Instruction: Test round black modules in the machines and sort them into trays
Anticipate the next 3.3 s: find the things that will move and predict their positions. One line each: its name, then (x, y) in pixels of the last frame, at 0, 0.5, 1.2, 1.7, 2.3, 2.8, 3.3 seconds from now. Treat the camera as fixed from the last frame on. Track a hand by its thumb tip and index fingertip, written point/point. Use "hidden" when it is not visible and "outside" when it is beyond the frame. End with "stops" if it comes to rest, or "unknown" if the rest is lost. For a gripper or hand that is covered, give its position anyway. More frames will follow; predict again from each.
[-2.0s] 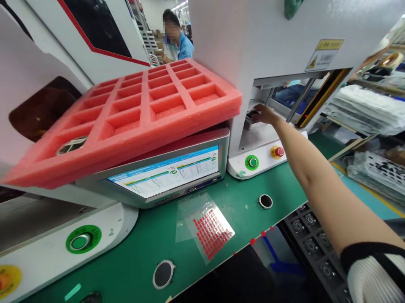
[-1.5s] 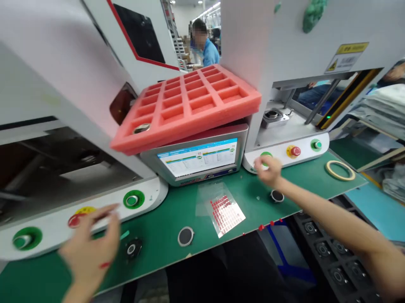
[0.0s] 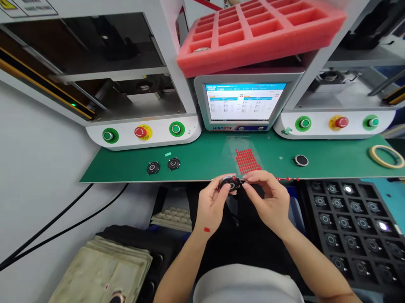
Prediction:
round black module with silver rim: (230, 183) (241, 197) (245, 203) (245, 205) (242, 203) (242, 194) (221, 170)
left hand: (231, 181)/(235, 177) (241, 201)/(247, 191) (246, 207)/(254, 198) (246, 209)/(255, 203) (244, 209)/(254, 199) (245, 199)/(251, 187) (224, 170)/(228, 164)
right hand: (245, 185)/(248, 182) (251, 200)/(255, 199) (255, 206)/(261, 206) (261, 207)/(265, 217) (257, 207)/(260, 212) (260, 198)/(264, 216) (236, 210)/(252, 209)

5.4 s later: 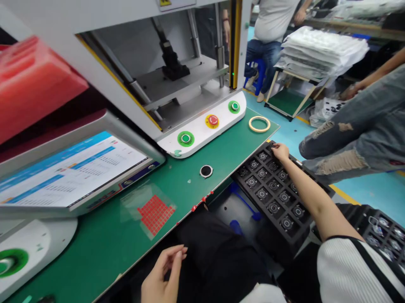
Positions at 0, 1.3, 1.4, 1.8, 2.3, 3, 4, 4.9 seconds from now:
round black module with silver rim: (206, 171) (206, 171) (206, 171) (206, 171) (206, 171) (206, 171) (205, 174) outside
black foam grid tray: hidden hidden (276, 242) (328, 243) (343, 218) (289, 182) (281, 193) (281, 193)
left hand: (180, 254)/(180, 250) (236, 212)/(239, 213) (234, 211)/(237, 213) (237, 213)/(238, 214) (234, 214)/(236, 213) (233, 214)/(235, 214) (227, 223)/(229, 223) outside/(138, 302)

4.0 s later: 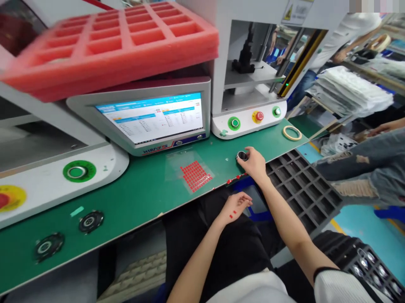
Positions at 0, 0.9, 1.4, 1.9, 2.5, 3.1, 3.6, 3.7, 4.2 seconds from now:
round black module with silver rim: (243, 156) (213, 219) (218, 238) (219, 242) (214, 236) (177, 209) (196, 208) (195, 208) (225, 209)
left hand: (252, 200)/(252, 202) (214, 223)/(215, 214) (219, 241)/(222, 233) (220, 244)/(225, 234) (216, 237)/(216, 227) (180, 212)/(178, 203) (197, 210)/(195, 203) (196, 212)/(195, 204) (231, 212)/(218, 205)
right hand: (236, 156)/(241, 150) (224, 216)/(227, 211) (230, 236)/(240, 242) (233, 238)/(243, 244) (228, 233)/(238, 241) (215, 243)/(228, 256) (194, 262)/(209, 232) (192, 262)/(207, 227) (228, 212)/(224, 202)

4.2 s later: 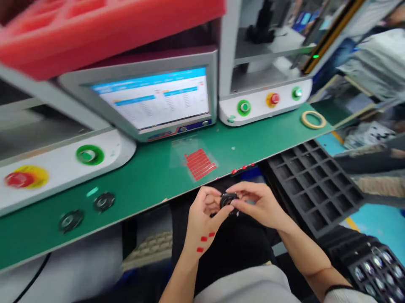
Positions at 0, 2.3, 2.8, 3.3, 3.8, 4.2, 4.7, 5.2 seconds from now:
left hand: (235, 204)/(222, 196) (103, 209)/(87, 207) outside outside (133, 176)/(147, 180) (127, 174)/(137, 179) (132, 174)/(135, 179) (133, 171)/(137, 178)

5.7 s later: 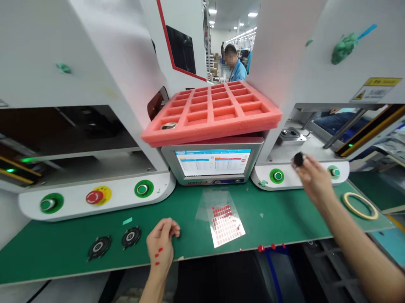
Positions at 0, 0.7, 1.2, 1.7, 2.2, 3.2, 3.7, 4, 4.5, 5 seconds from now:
round black module with silver rim: (299, 159) outside outside outside outside outside outside outside hidden hidden
left hand: (178, 218)/(180, 229) outside/(211, 295) outside outside outside (199, 302)/(201, 291) outside/(201, 292) outside unknown
right hand: (300, 154)/(299, 154) outside/(229, 302) outside outside outside (291, 239)/(304, 250) (295, 244)/(303, 251) unknown

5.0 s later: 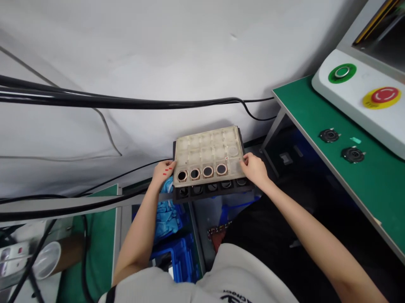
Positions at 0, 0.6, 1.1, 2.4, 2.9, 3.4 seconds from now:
round black module with silver rim: hidden hidden hidden (140, 174) (157, 175) (161, 172)
beige plastic tray with four modules: (208, 155) (207, 153) (198, 137) (178, 141) (202, 151) (208, 150)
left hand: (176, 161)/(173, 167) (175, 161)/(172, 165) (161, 151)/(161, 155) (147, 153)/(153, 158) (168, 166)/(170, 159) (172, 164)/(173, 158)
right hand: (241, 161)/(242, 159) (238, 161)/(238, 156) (232, 149)/(233, 151) (239, 159)/(238, 153) (237, 156)/(238, 152) (242, 140)/(233, 151)

